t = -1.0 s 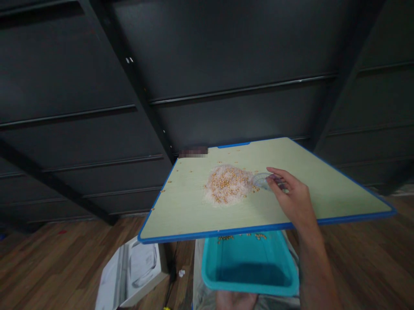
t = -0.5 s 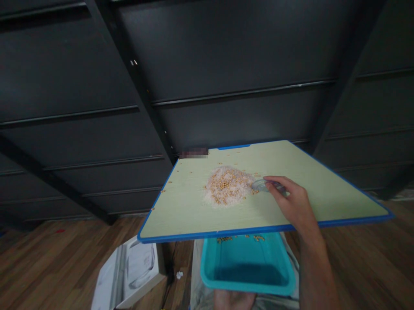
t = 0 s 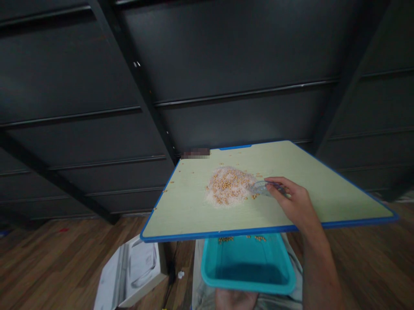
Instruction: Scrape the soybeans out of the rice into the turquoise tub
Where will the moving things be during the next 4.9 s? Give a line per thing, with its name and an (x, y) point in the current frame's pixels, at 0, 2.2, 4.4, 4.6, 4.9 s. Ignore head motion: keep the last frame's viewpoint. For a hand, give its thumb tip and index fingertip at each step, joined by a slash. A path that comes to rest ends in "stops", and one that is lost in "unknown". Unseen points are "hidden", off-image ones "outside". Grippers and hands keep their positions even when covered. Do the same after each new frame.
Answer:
small translucent plastic scraper: (263, 188) (240, 206) (267, 189) (266, 191) (265, 193)
right hand: (269, 185)/(265, 182) (244, 205)/(238, 201) (273, 187)/(270, 184) (272, 188)/(270, 185) (272, 190)/(269, 187)

